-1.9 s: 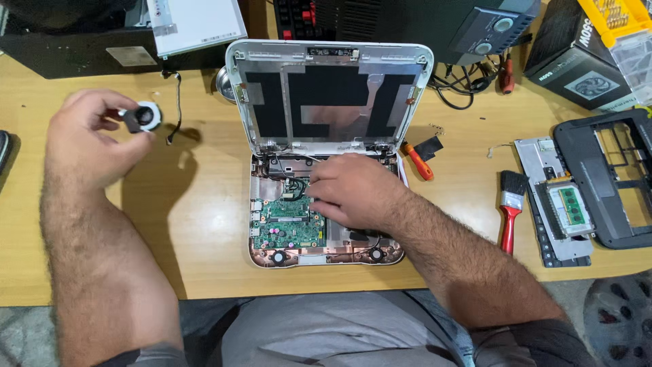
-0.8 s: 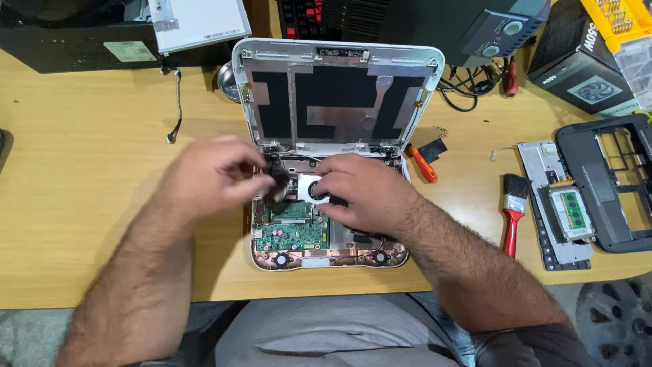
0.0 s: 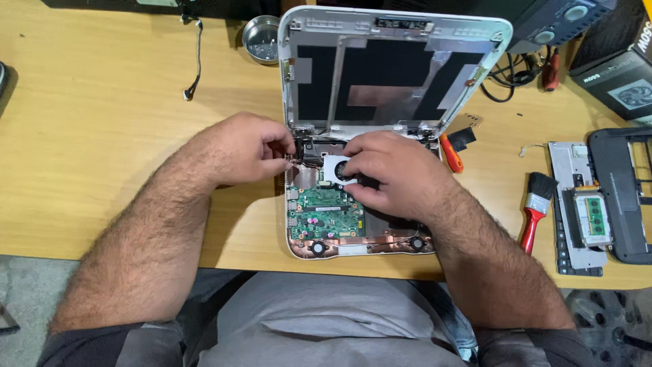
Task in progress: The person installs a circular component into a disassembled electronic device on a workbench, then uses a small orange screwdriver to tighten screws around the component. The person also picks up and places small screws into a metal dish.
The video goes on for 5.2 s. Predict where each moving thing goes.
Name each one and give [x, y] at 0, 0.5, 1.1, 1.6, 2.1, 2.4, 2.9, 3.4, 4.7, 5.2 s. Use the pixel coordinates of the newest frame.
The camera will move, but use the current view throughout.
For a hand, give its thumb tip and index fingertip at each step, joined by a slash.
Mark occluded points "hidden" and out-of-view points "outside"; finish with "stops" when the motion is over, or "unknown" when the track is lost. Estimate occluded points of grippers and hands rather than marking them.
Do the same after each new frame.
small silver cooling fan: [340, 170] [311, 182] [308, 179] [305, 177] [299, 166] [276, 145] [283, 163] [283, 168] [303, 181] [301, 181]
left hand: [287, 166]/[289, 154] [291, 165]/[294, 160] [288, 168]/[291, 161] [295, 184]/[298, 160] [286, 181]/[291, 152] [263, 164]/[267, 129] [273, 180]/[277, 148] [272, 186]/[277, 154] [291, 202]/[294, 168] [288, 203]/[292, 169]
right hand: [347, 186]/[347, 173] [316, 196]/[316, 186] [314, 193]/[315, 183] [307, 194]/[316, 184] [322, 179]/[323, 158] [327, 174]/[323, 159] [325, 171]/[320, 161] [329, 167]/[318, 164] [331, 168]/[325, 168] [327, 168]/[330, 171]

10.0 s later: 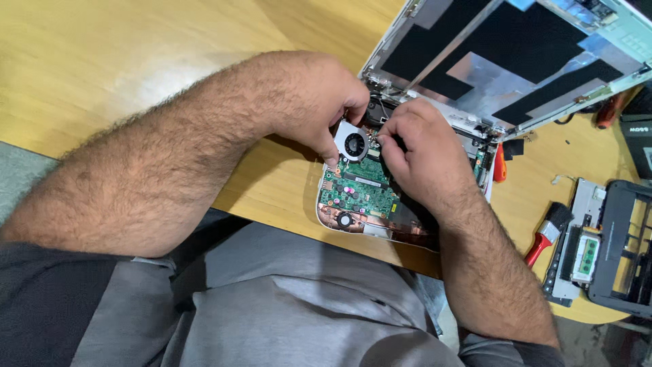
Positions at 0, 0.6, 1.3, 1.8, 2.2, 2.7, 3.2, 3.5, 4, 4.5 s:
left hand: [329, 168]/[351, 123] [329, 160]/[349, 128] [327, 166]/[343, 126] [331, 166]/[346, 125] [326, 168]/[345, 128] [329, 158]/[348, 126] [330, 168]/[345, 128] [331, 158]/[343, 127] [337, 153]/[347, 117] [325, 143]/[350, 107]
right hand: [383, 138]/[384, 136] [380, 140]/[386, 142] [377, 137]/[383, 134] [373, 133]/[386, 134] [382, 138]/[386, 137] [385, 142]/[385, 139] [382, 138]/[385, 137] [378, 138]/[380, 136] [358, 162]/[367, 138] [364, 163]/[364, 143]

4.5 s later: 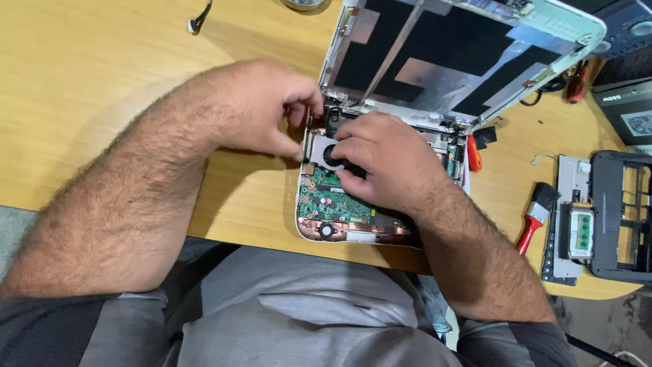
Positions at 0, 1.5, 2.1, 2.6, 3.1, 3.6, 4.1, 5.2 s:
left hand: [296, 160]/[315, 122] [310, 141]/[313, 132] [312, 146]/[313, 132] [318, 170]/[311, 133] [316, 166]/[305, 139] [314, 168]/[306, 133] [315, 169]/[310, 132] [318, 171]/[307, 130]
right hand: [338, 173]/[334, 154] [336, 170]/[330, 153] [332, 164]/[325, 151] [344, 159]/[349, 145] [343, 154]/[347, 146] [354, 154]/[352, 148] [357, 147]/[358, 145] [353, 148]/[352, 145]

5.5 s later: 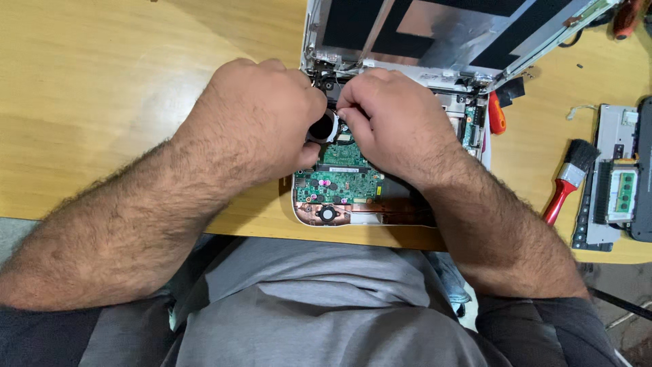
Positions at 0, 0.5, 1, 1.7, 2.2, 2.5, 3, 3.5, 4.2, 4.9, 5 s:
small orange screwdriver: [496, 113] [496, 113] [496, 113] [496, 113] [496, 113] [496, 113] [496, 113] [496, 113] [491, 106] [508, 146] [513, 148]
left hand: [310, 151]/[298, 121] [306, 145]/[292, 104] [305, 148]/[297, 109] [314, 146]/[306, 118] [317, 150]/[311, 112] [302, 141]/[299, 112] [301, 131]/[287, 120] [300, 128]/[290, 108] [290, 152]/[295, 104] stops
right hand: [346, 113]/[347, 107] [349, 116]/[351, 114] [346, 115]/[348, 112] [348, 113]/[350, 111] [344, 123]/[342, 111] [339, 126]/[339, 113] [326, 142]/[325, 112] [561, 61]/[575, 69] [491, 125]/[496, 107] [491, 171]/[502, 152] [493, 171]/[507, 154]

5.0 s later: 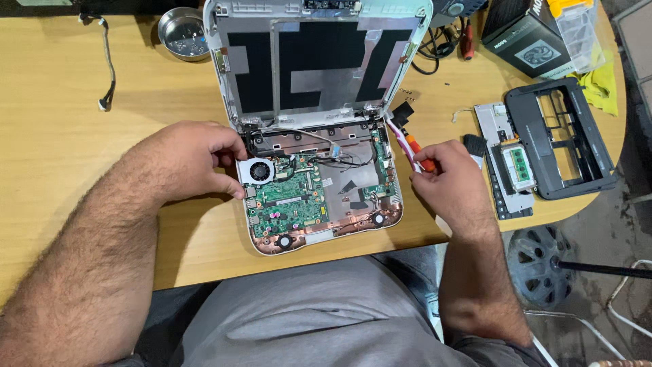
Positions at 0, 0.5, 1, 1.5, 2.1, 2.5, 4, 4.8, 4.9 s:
small orange screwdriver: [420, 154] [384, 154] [284, 158] [272, 177] [260, 183] [252, 187] [265, 175] [268, 180] [269, 182]
left hand: [246, 197]/[241, 160] [241, 184]/[244, 166] [251, 175]/[247, 165] [249, 175]/[245, 166] [250, 174]/[244, 168] [249, 172]/[245, 166] [262, 177]/[247, 166] [259, 179]/[246, 168] [257, 182]/[244, 168]
right hand: [414, 176]/[418, 160] [385, 157]/[391, 140] [288, 164]/[285, 140] [272, 184]/[266, 169] [262, 195]/[241, 183] [262, 192]/[255, 184] [257, 191]/[274, 167] [268, 198]/[276, 175] [271, 209]/[275, 172]

